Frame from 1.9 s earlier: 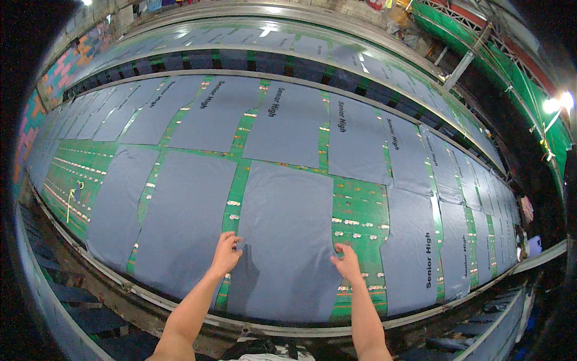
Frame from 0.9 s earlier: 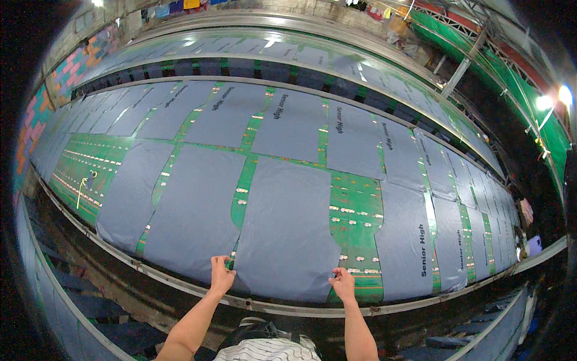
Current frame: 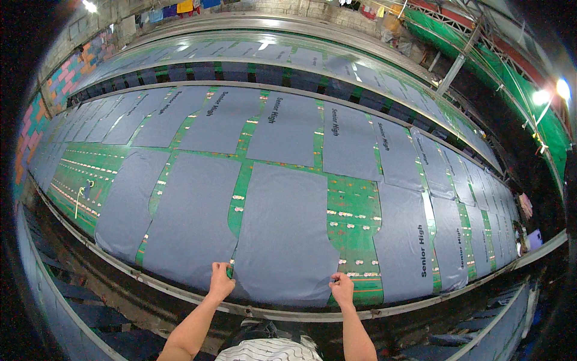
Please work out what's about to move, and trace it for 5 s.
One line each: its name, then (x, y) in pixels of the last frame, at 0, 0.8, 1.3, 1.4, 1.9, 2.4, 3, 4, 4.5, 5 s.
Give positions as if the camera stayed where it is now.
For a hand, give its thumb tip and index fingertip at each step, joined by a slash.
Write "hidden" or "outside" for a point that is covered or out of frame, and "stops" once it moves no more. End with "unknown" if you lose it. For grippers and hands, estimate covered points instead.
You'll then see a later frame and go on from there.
blue-gray fabric shirt panel: (406, 242) (406, 242) (406, 242) (406, 242) (406, 245) (395, 240) (443, 242) (384, 234) (394, 241) (385, 239)
left hand: (231, 280)/(228, 267) (270, 276)/(266, 256) (339, 270)/(335, 254) (353, 272)/(350, 257) (402, 279)/(400, 267) (405, 240)/(406, 228) (450, 201)/(450, 178) (350, 274)/(349, 266) (381, 281)/(376, 285) (354, 285)/(353, 282)
right hand: (330, 283)/(334, 277) (314, 270)/(324, 256) (399, 283)/(403, 278) (410, 285)/(416, 280) (421, 280)/(423, 280) (415, 290)/(416, 283) (447, 293)/(446, 275) (365, 297)/(363, 286) (397, 289)/(400, 283) (367, 304)/(363, 304)

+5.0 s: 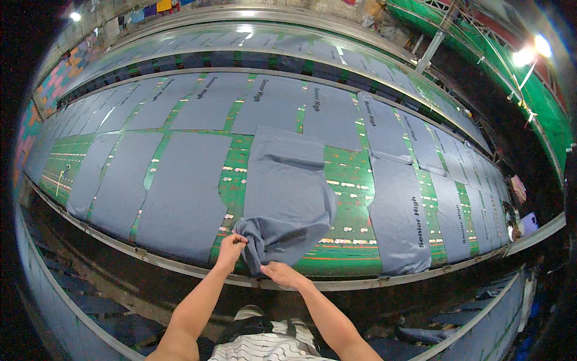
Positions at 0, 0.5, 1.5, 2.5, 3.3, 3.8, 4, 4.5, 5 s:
blue-gray fabric shirt panel: (287, 197) (288, 197) (287, 196) (290, 201) (288, 206) (281, 203) (283, 201) (279, 201) (277, 203)
left hand: (248, 246)/(248, 243) (259, 260)/(255, 256) (250, 241)/(245, 229) (238, 262)/(242, 255) (240, 264)/(241, 252) (234, 255)/(234, 245) (243, 231)/(243, 222) (244, 196)/(243, 180) (244, 183)/(246, 172)
right hand: (263, 272)/(266, 273) (282, 263)/(280, 264) (318, 226)/(316, 223) (314, 261)/(328, 246) (318, 264)/(321, 254) (317, 259)/(322, 246) (322, 241)/(328, 230) (315, 208)/(317, 195) (313, 204)/(316, 193)

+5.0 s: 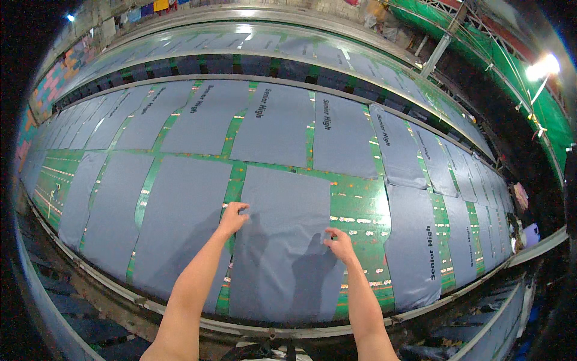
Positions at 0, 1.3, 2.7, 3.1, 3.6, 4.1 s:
left hand: (247, 219)/(248, 205) (235, 300)/(235, 291) (233, 300)/(232, 289) (233, 300)/(231, 289) (270, 296)/(270, 279) (274, 242)/(271, 222)
right hand: (325, 242)/(328, 229) (331, 297)/(334, 287) (331, 305)/(333, 294) (330, 306)/(333, 296) (286, 291)/(288, 278) (291, 241)/(301, 222)

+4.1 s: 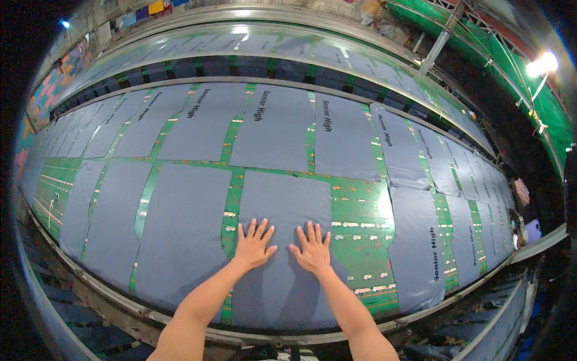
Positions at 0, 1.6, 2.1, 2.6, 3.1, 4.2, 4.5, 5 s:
blue-gray fabric shirt panel: (417, 248) (417, 248) (417, 248) (404, 249) (409, 250) (413, 251) (377, 241) (380, 246)
left hand: (276, 249)/(272, 229) (280, 312)/(279, 293) (357, 296)/(355, 278) (409, 289)/(408, 275) (431, 274)/(429, 262) (419, 207)/(421, 191) (354, 225)/(351, 210) (370, 309)/(368, 307)
right hand: (293, 247)/(303, 228) (309, 298)/(325, 280) (408, 287)/(415, 280) (432, 285)/(435, 285) (435, 284)/(437, 281) (425, 299)/(426, 294) (364, 304)/(360, 297) (394, 293)/(396, 294)

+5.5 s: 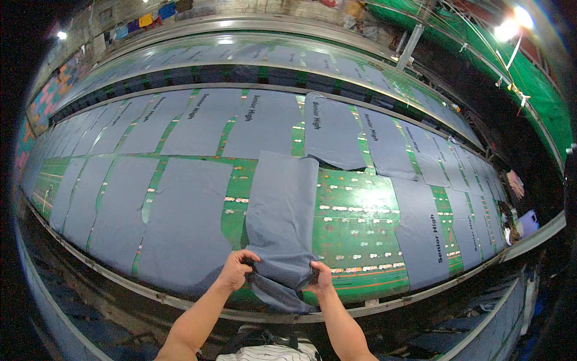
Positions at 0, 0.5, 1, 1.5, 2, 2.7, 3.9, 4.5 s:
left hand: (251, 272)/(256, 260) (242, 270)/(242, 265) (239, 294)/(243, 281) (240, 298)/(240, 288) (242, 298)/(242, 293) (248, 252)/(249, 243) (248, 229)/(248, 223) (250, 205)/(250, 194)
right hand: (311, 262)/(304, 259) (305, 280)/(312, 256) (317, 294)/(320, 267) (315, 286)/(321, 265) (320, 278)/(323, 260) (325, 250)/(326, 237) (319, 228)/(330, 214) (317, 203)/(320, 186)

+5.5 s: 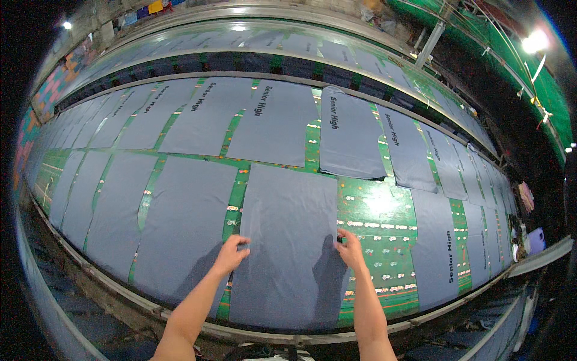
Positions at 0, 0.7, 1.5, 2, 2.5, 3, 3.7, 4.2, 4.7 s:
left hand: (248, 252)/(247, 242) (234, 301)/(234, 291) (233, 300)/(233, 291) (233, 300)/(232, 291) (260, 304)/(257, 290) (277, 252)/(275, 230) (295, 261)/(293, 240) (353, 295)/(350, 275) (357, 298)/(353, 280)
right hand: (334, 243)/(338, 230) (334, 304)/(339, 290) (334, 305)/(339, 291) (334, 305)/(339, 291) (317, 298)/(321, 290) (289, 246)/(298, 228) (327, 272)/(341, 256) (381, 296)/(393, 282) (396, 294)/(402, 285)

